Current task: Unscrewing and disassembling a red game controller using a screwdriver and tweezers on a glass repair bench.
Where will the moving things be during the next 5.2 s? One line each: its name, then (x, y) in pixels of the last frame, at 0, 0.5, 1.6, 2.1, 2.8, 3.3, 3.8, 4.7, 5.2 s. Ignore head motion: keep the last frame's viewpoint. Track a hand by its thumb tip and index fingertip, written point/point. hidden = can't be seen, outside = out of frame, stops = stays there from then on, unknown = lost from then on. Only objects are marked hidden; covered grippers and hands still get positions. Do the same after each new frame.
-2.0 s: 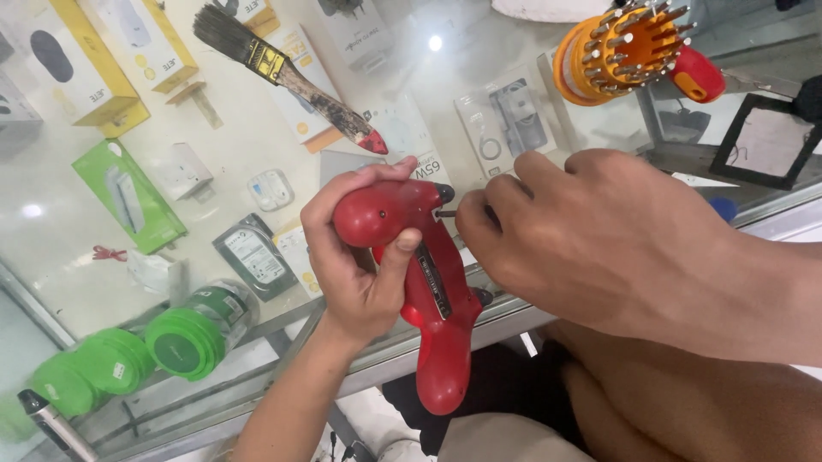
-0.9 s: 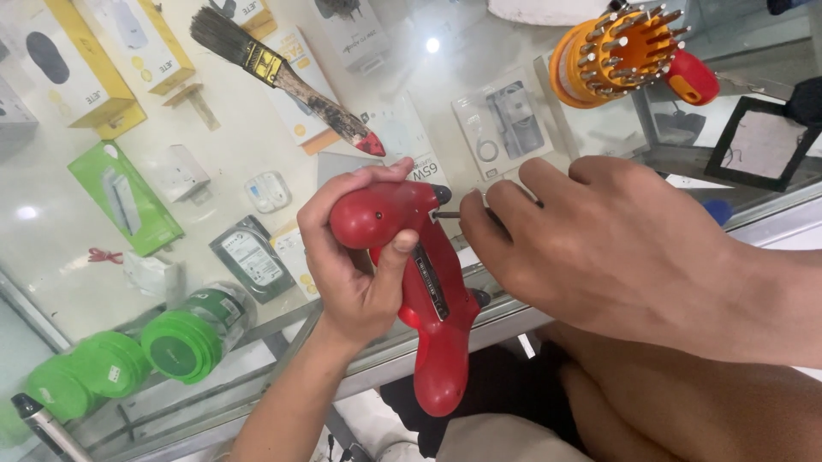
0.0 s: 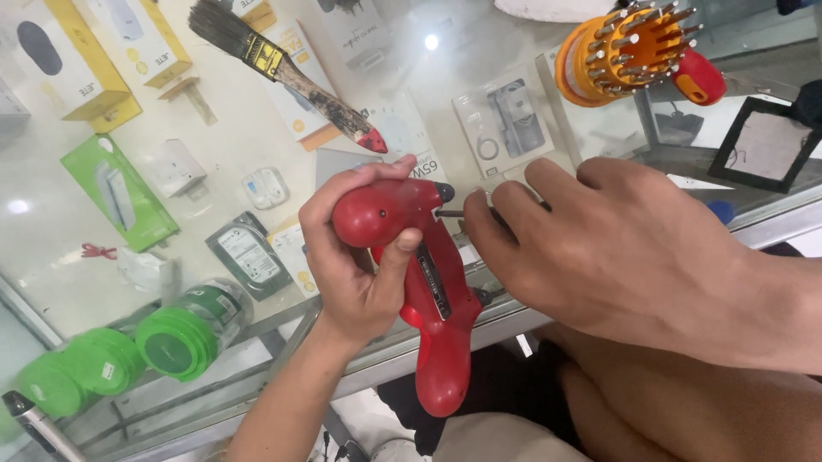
red game controller: (430, 285) (430, 284) (417, 287) (411, 285) (410, 289) (396, 302) (375, 318) (401, 307) (409, 309)
black-handled screwdriver: (501, 214) (525, 216) (507, 217) (502, 209) (494, 202) (503, 259) (461, 281) (518, 174) outside
left hand: (410, 235)/(369, 177) (410, 235)/(367, 177) (404, 230)/(362, 173) (400, 230)/(360, 170) (400, 232)/(358, 170) (398, 241)/(360, 177) (372, 258)/(351, 189) (403, 252)/(379, 185) (395, 244)/(370, 183)
right hand: (532, 202)/(517, 214) (497, 204)/(505, 211) (531, 200)/(517, 211) (520, 176)/(529, 213) (500, 183)/(485, 195) (464, 215)/(452, 208) (430, 240)/(428, 227) (498, 123)/(483, 126) outside

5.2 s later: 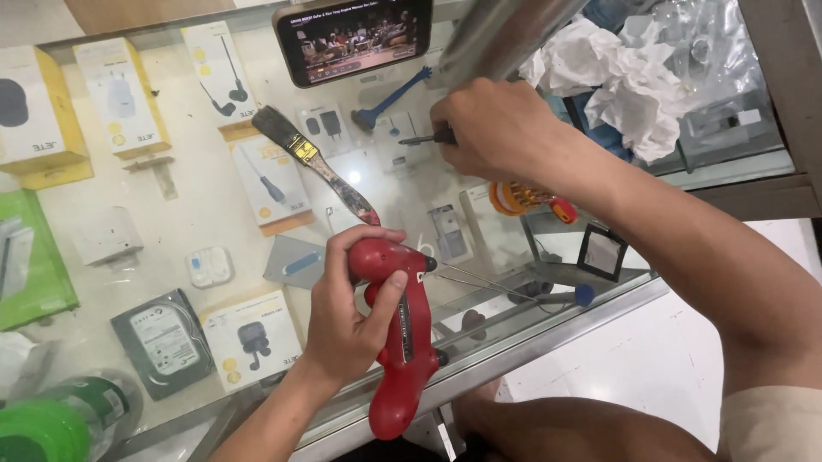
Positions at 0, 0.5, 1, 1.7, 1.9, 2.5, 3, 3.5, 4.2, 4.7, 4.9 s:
black-handled screwdriver: (443, 136) (441, 127) (435, 123) (442, 249) (432, 255) (430, 258) (432, 257) (422, 259) (474, 262) (463, 269) (466, 272)
left hand: (401, 277)/(385, 235) (402, 276)/(386, 235) (399, 276)/(385, 236) (396, 272)/(386, 236) (397, 272)/(387, 237) (396, 273)/(387, 238) (398, 273)/(386, 238) (401, 277)/(388, 238) (404, 285)/(388, 247) (407, 288)/(394, 252) (409, 289)/(397, 252)
right hand: (454, 140)/(460, 137) (447, 133)/(453, 137) (434, 131)/(436, 131) (454, 258)/(428, 243) (449, 254)/(418, 251) (453, 259)/(430, 258) (449, 264)/(423, 253) (462, 257)/(450, 268) (443, 263)/(473, 286) (456, 288)/(469, 258) (443, 339)/(465, 267)

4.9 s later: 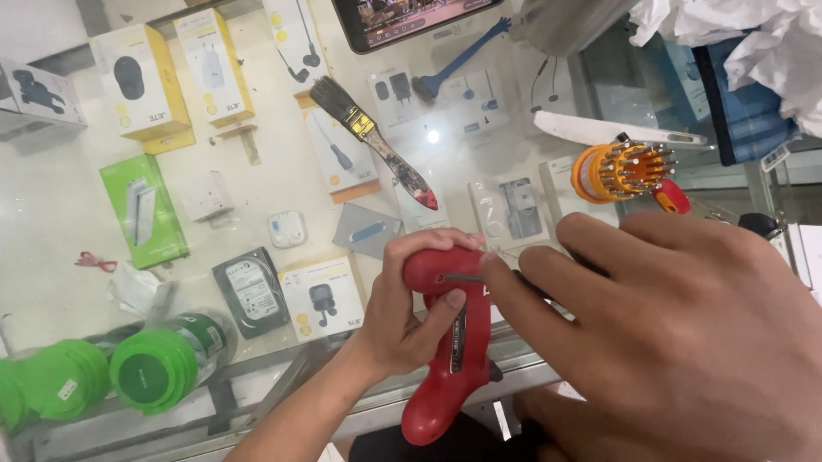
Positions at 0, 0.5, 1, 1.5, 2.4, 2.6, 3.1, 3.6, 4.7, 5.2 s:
red game controller: (459, 340) (457, 338) (447, 351) (449, 352) (451, 348) (450, 348) (462, 343) stops
black-handled screwdriver: (524, 282) (519, 279) (519, 304) (522, 309) (470, 277) (521, 270) (530, 263) (523, 260) (527, 270) (506, 272)
left hand: (459, 288)/(448, 246) (457, 285)/(449, 244) (455, 306)/(447, 265) (458, 306)/(450, 265) (461, 282)/(449, 242) (458, 281)/(450, 243) (459, 280)/(449, 238) stops
right hand: (489, 355)/(523, 277) (476, 365)/(521, 283) (488, 403)/(510, 290) (476, 406)/(498, 291) (481, 319)/(500, 290) (495, 249)/(531, 297) (539, 256)/(530, 268) (544, 254)/(552, 270) (552, 287)/(521, 278) (563, 296)/(549, 305)

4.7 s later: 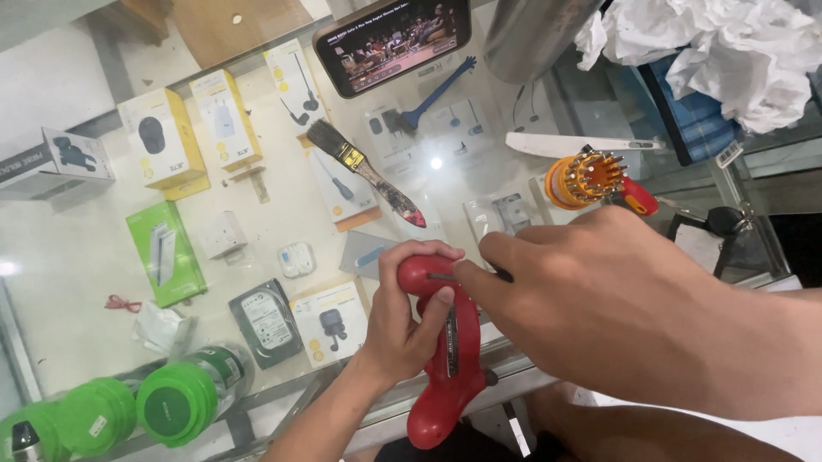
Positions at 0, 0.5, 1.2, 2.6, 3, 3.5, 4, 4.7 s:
red game controller: (452, 344) (452, 346) (450, 348) (446, 348) (447, 350) (444, 350) (405, 311) (403, 314)
black-handled screwdriver: (498, 275) (481, 279) (479, 283) (477, 280) (437, 283) (507, 274) (555, 321) (526, 329)
left hand: (446, 285)/(434, 250) (448, 288)/(434, 252) (448, 291)/(432, 255) (444, 289)/(430, 255) (444, 291)/(427, 256) (440, 293)/(426, 258) (378, 272)/(358, 241) (376, 272)/(354, 245)
right hand: (522, 288)/(493, 282) (534, 296)/(522, 306) (517, 312)/(509, 305) (494, 286)/(485, 285) (477, 300)/(488, 302) (511, 266)/(505, 279) (541, 343)/(522, 319) (522, 383)/(497, 328)

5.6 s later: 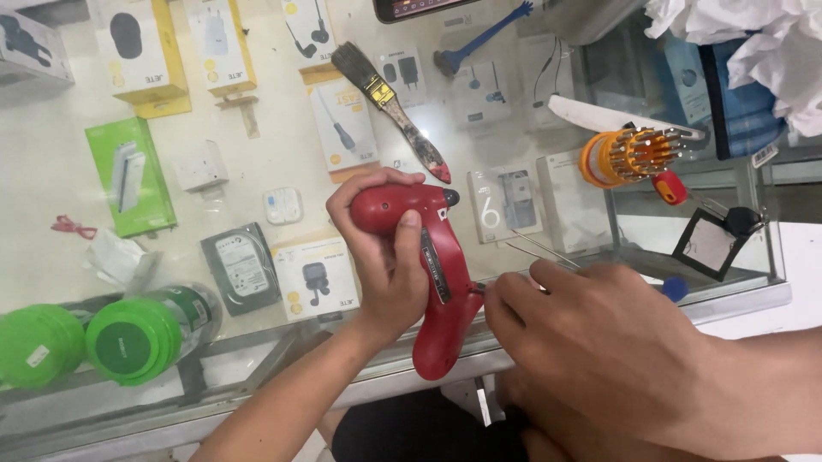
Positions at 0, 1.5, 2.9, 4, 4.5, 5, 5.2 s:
red game controller: (435, 267) (428, 270) (439, 267) (453, 269) (455, 270) (449, 275) (443, 273)
black-handled screwdriver: (536, 290) (543, 294) (541, 191) stops
left hand: (410, 211)/(384, 182) (399, 213)/(375, 183) (417, 210)/(396, 175) (412, 192)/(369, 153) (371, 188)/(322, 153) (414, 215)/(361, 196) (449, 282)/(413, 241)
right hand: (519, 374)/(524, 329) (528, 291)/(510, 296) (684, 141)/(681, 143) outside unknown

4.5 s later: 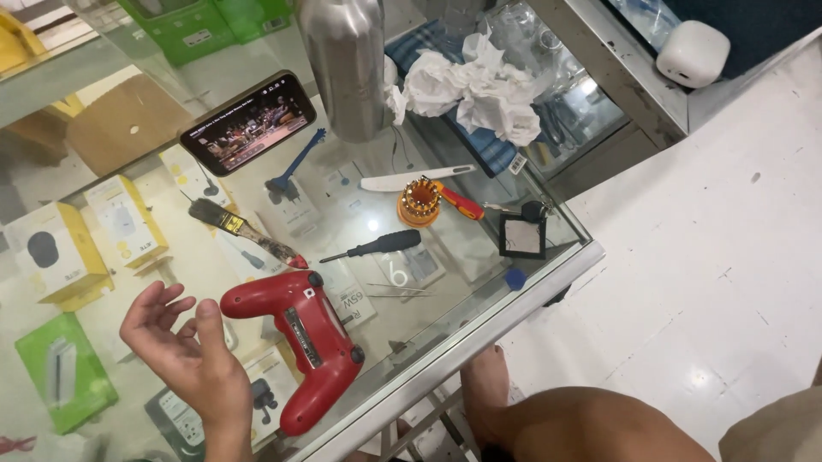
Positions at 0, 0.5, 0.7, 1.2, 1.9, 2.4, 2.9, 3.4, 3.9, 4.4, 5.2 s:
red game controller: (306, 338) (302, 343) (306, 343) (314, 337) (319, 335) (317, 332) (315, 328) (316, 326) (317, 326) (325, 327) (297, 359)
screwdriver with clear purple handle: hidden hidden (440, 315) (390, 332) (382, 325) (369, 347) (380, 342) (351, 355) (382, 342) (384, 350) (384, 350)
left hand: (203, 303)/(158, 293) (256, 309)/(222, 309) (306, 349)/(283, 328) (326, 366)/(288, 322) (326, 364)/(288, 323) (324, 355)/(286, 319) (319, 361)/(279, 319) (320, 359)/(280, 319) (324, 359)/(276, 318) (325, 360)/(281, 318) (279, 357)/(255, 368)

